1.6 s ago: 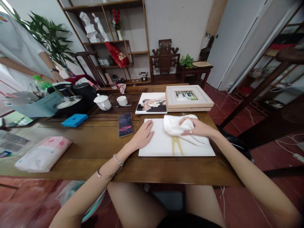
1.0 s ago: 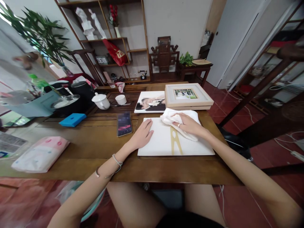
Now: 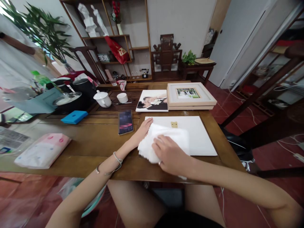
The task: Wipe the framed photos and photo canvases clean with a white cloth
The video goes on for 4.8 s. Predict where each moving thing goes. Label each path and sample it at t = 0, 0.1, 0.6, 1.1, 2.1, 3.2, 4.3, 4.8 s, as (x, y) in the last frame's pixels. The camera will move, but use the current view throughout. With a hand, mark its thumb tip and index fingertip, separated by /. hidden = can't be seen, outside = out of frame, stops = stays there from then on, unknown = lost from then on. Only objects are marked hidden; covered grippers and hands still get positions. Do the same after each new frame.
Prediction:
white cloth: (164, 146) (162, 157) (169, 128) (173, 124) (171, 140) (194, 122) (199, 155) (185, 123)
right hand: (160, 158)/(155, 151) (159, 170)/(153, 163) (167, 140)/(162, 135) (169, 128)/(164, 122) (176, 154)/(171, 150) (188, 124)/(187, 117) (200, 168)/(196, 162) (178, 124)/(179, 117)

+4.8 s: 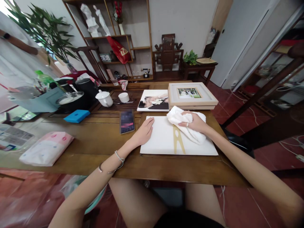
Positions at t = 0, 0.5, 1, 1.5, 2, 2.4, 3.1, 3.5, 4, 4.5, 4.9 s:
white cloth: (186, 123) (197, 152) (191, 122) (190, 130) (183, 138) (178, 125) (172, 126) (169, 147) (168, 128) (169, 126) (182, 121)
right hand: (179, 124)/(180, 117) (200, 168)/(198, 158) (183, 131)/(183, 119) (190, 140)/(186, 133) (186, 151)/(180, 145) (173, 130)/(169, 120) (170, 135)/(165, 122) (169, 163)/(164, 156) (165, 137)/(162, 132) (171, 137)/(162, 133) (179, 123)/(174, 118)

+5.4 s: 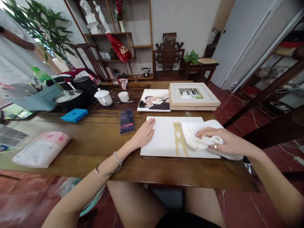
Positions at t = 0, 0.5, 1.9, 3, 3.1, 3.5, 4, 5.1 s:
white cloth: (204, 137) (190, 124) (193, 135) (188, 119) (188, 122) (195, 146) (174, 121) (171, 122)
right hand: (210, 146)/(199, 139) (186, 125)/(182, 119) (195, 141)/(188, 134) (185, 121)/(183, 117) (186, 128)/(182, 122) (203, 162)/(195, 156) (171, 122)/(168, 120) (167, 122)/(165, 122)

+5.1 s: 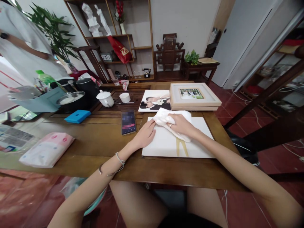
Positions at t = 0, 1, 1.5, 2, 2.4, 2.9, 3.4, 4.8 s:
white cloth: (172, 122) (172, 128) (172, 126) (197, 124) (210, 150) (194, 125) (193, 138) (195, 144)
right hand: (168, 123)/(166, 123) (177, 139)/(173, 140) (176, 137)/(167, 134) (195, 124)/(190, 120) (216, 160)/(197, 147) (190, 129)/(185, 122) (196, 145)/(188, 138) (202, 159)/(186, 146)

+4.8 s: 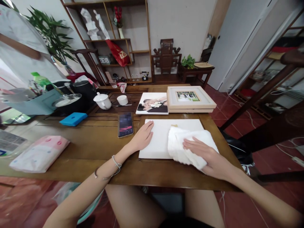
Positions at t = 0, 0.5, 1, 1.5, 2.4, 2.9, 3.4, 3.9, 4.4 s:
white cloth: (191, 146) (185, 123) (188, 147) (174, 134) (167, 143) (167, 130) (168, 132) (187, 125) (174, 122)
right hand: (198, 160)/(182, 147) (183, 126)/(177, 118) (195, 160)/(183, 152) (179, 145)/(168, 136) (168, 156)/(162, 150) (168, 137)/(163, 133) (169, 142)/(163, 139) (186, 128)/(182, 125) (172, 129)/(167, 126)

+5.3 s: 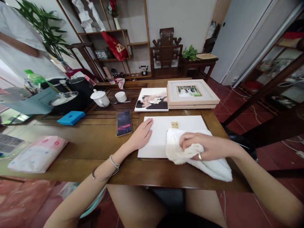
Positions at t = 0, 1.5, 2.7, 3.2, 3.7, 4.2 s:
white cloth: (192, 149) (187, 126) (189, 147) (187, 123) (185, 135) (186, 137)
right hand: (193, 155)/(185, 155) (186, 134)/(181, 124) (193, 161)/(191, 153) (188, 130)/(180, 122) (192, 144)/(181, 135) (194, 149)/(182, 139)

